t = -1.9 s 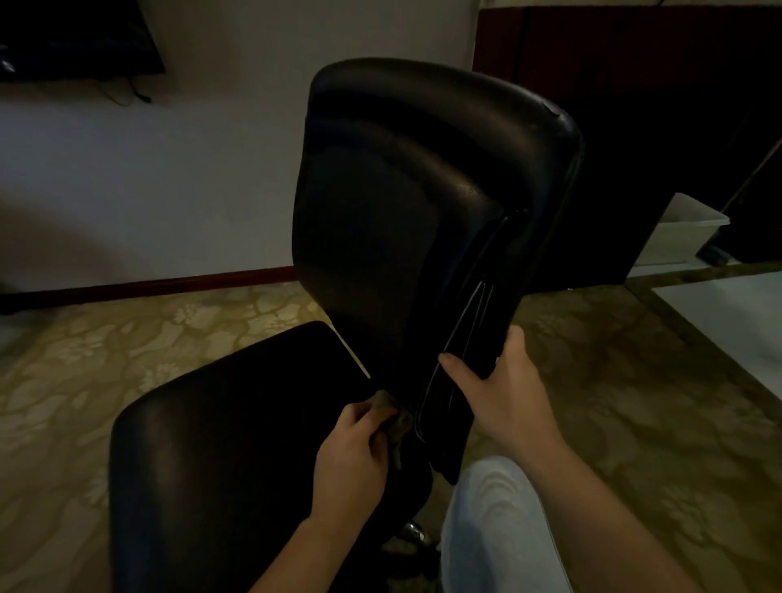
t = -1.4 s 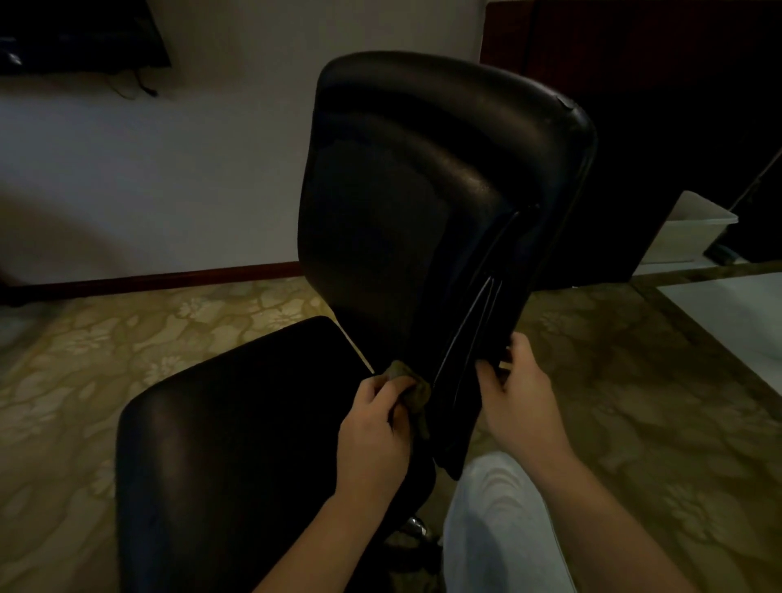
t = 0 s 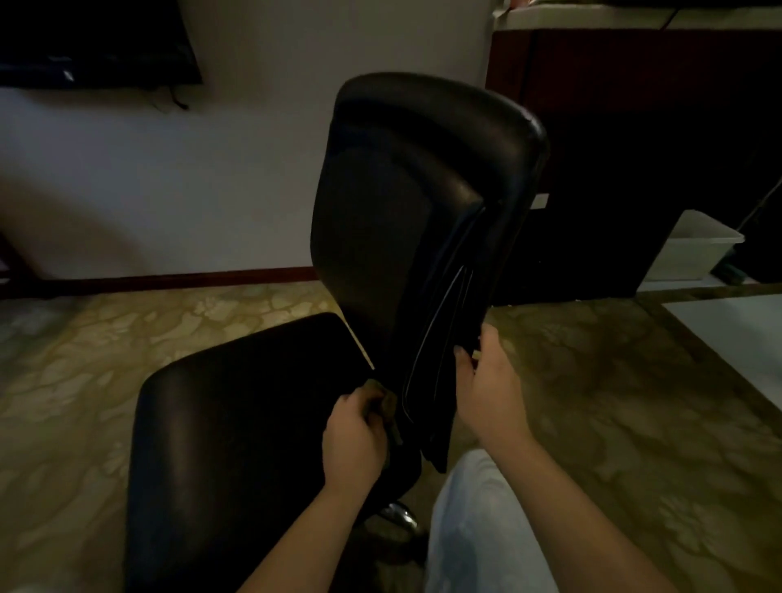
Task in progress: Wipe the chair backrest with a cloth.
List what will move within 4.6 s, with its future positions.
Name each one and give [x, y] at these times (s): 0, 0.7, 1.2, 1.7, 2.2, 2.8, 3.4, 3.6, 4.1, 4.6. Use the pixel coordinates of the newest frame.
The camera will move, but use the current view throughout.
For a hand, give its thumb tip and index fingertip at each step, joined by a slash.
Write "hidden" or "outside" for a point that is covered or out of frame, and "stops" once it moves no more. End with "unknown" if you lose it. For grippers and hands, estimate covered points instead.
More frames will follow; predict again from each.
olive green cloth: [380, 405] [376, 367] [369, 411] [379, 428] [391, 436] [391, 439] [396, 435] [392, 445] [404, 446] [384, 452]
left hand: [371, 409]/[384, 393] [368, 379]/[380, 357] [361, 423]/[372, 400] [366, 431]/[382, 413] [377, 435]/[393, 417] [378, 432]/[391, 410] [385, 438]/[401, 431] [381, 445]/[397, 428] [390, 443]/[396, 444] [374, 450]/[382, 434]
right hand: [460, 346]/[459, 331] [427, 348]/[457, 332] [404, 354]/[457, 342] [403, 357]/[455, 346] [403, 358]/[454, 342] [406, 358]/[458, 341] [405, 358]/[458, 337] [405, 368]/[456, 347] [427, 378]/[447, 366] [440, 378]/[447, 365]

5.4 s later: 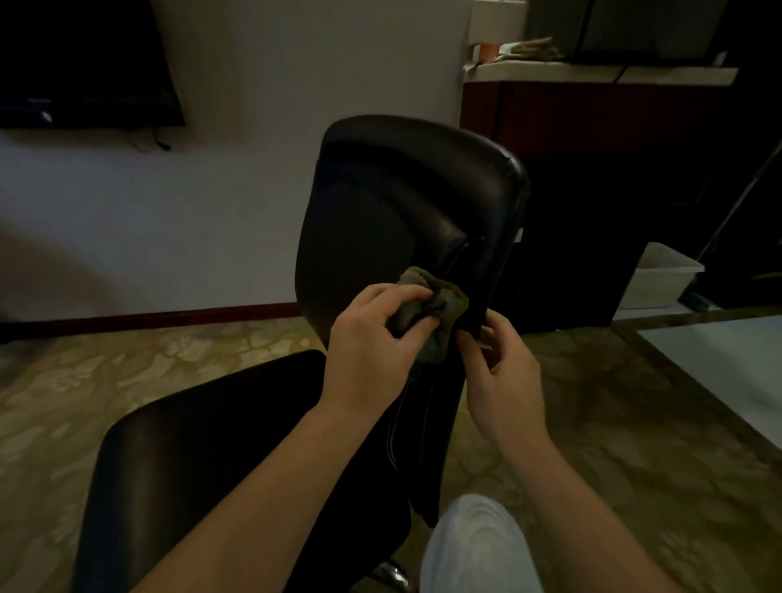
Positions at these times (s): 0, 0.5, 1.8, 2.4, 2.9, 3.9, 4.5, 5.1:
olive green cloth: [431, 308] [426, 315] [431, 311] [422, 311] [405, 338] [403, 350] [398, 364] [401, 365]
left hand: [431, 319]/[426, 288] [432, 319]/[421, 300] [442, 316]/[428, 297] [436, 315]/[419, 295] [420, 334]/[403, 319] [417, 358]/[400, 334] [410, 372]/[394, 349] [415, 370]/[396, 346]

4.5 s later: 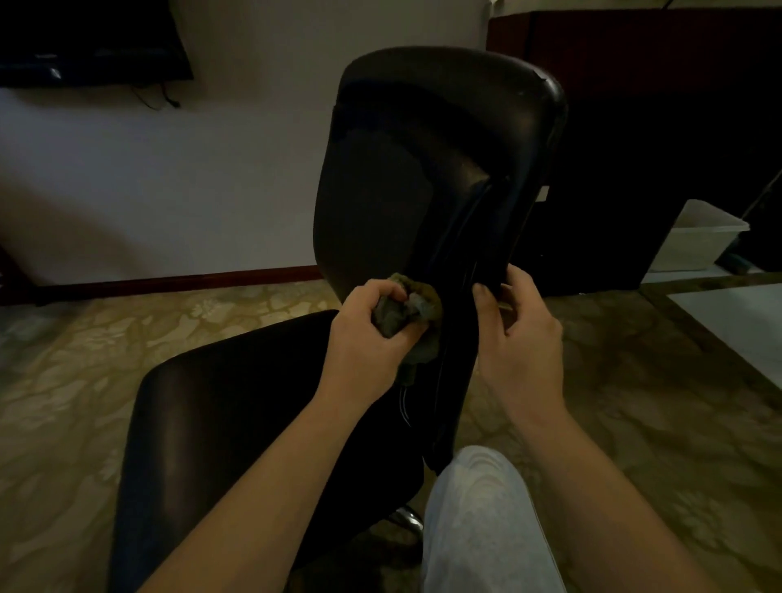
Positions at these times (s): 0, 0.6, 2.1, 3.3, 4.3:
olive green cloth: [412, 314] [415, 315] [394, 369] [391, 378] [406, 338]
left hand: [424, 323]/[408, 299] [429, 320]/[410, 295] [404, 375]/[391, 356] [400, 385]/[388, 363] [417, 342]/[399, 321]

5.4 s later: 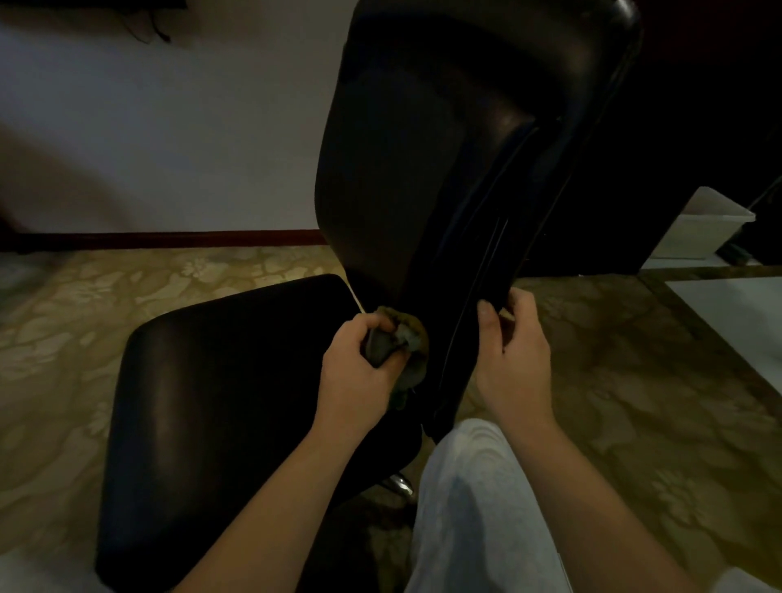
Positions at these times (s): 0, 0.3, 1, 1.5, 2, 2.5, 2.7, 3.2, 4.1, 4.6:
olive green cloth: [400, 347] [411, 331] [403, 347] [412, 361] [391, 381] [400, 396] [396, 415] [394, 432] [396, 396] [508, 243]
left hand: [407, 348]/[397, 328] [419, 332]/[405, 312] [410, 351]/[399, 332] [413, 365]/[404, 347] [396, 386]/[385, 369] [403, 395]/[394, 381] [403, 416]/[394, 402] [396, 423]/[390, 417] [387, 406]/[395, 388] [494, 254]/[499, 212]
right hand: [485, 303]/[484, 293] [485, 304]/[488, 289] [482, 315]/[491, 278] [480, 317]/[493, 280] [480, 319]/[492, 281] [482, 317]/[493, 281] [480, 322]/[491, 284] [478, 331]/[492, 290] [474, 326]/[489, 286] [530, 283]/[496, 252]

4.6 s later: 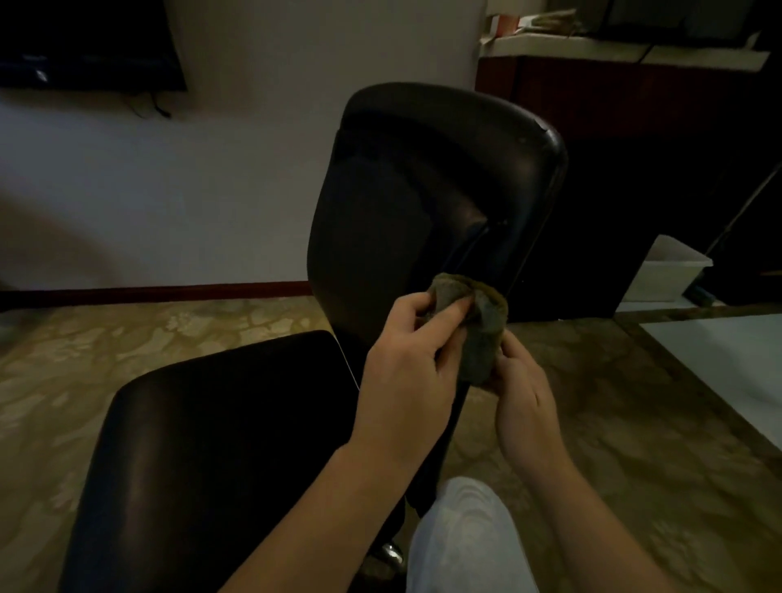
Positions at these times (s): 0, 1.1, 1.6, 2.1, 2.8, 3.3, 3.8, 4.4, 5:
olive green cloth: [470, 319] [441, 347] [441, 342] [448, 334] [434, 364] [439, 346] [429, 360] [423, 371] [406, 367]
left hand: [458, 329]/[461, 292] [432, 365]/[441, 341] [438, 366]/[440, 348] [447, 353]/[445, 335] [432, 391]/[434, 369] [435, 371]/[436, 347] [421, 382]/[425, 353] [413, 395]/[418, 362] [397, 393]/[403, 365]
right hand: [495, 351]/[463, 323] [493, 366]/[469, 329] [494, 363]/[469, 329] [493, 360]/[467, 328] [492, 364]/[468, 329] [491, 363]/[469, 332] [485, 364]/[468, 332] [481, 369]/[468, 334] [477, 349]/[475, 325]

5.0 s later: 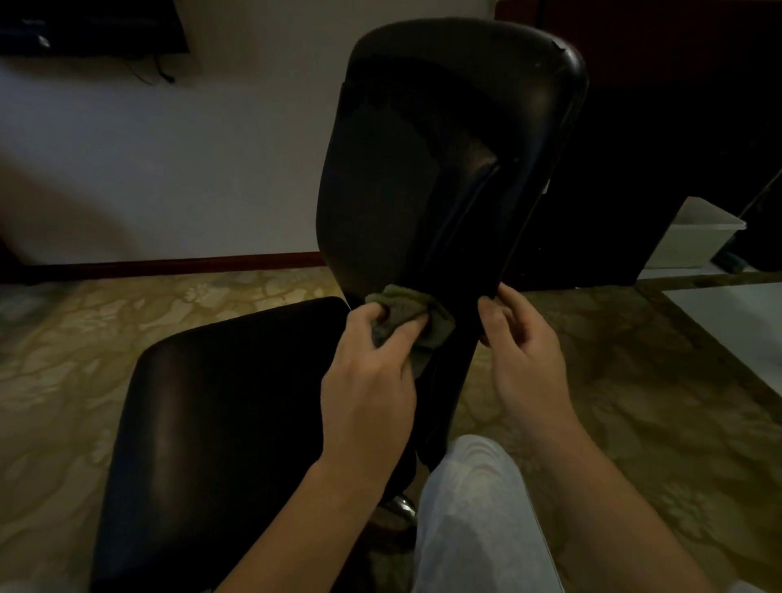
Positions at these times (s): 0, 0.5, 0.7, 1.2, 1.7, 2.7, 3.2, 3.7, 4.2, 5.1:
olive green cloth: [413, 319] [424, 341] [431, 326] [417, 359] [426, 364] [430, 366] [416, 400] [432, 396] [438, 386] [440, 418]
left hand: [403, 344]/[410, 317] [426, 363]/[434, 344] [428, 351]/[432, 322] [420, 385]/[426, 358] [435, 394]/[438, 369] [431, 395]/[433, 361] [419, 430]/[421, 396] [442, 409]/[438, 383] [440, 404]/[432, 362] [443, 426]/[438, 400]
right hand: [486, 298]/[484, 276] [490, 294]/[477, 274] [488, 293]/[476, 277] [486, 295]/[475, 282] [487, 294]/[477, 273] [478, 313]/[471, 289] [476, 319]/[468, 295] [473, 331]/[467, 305] stops

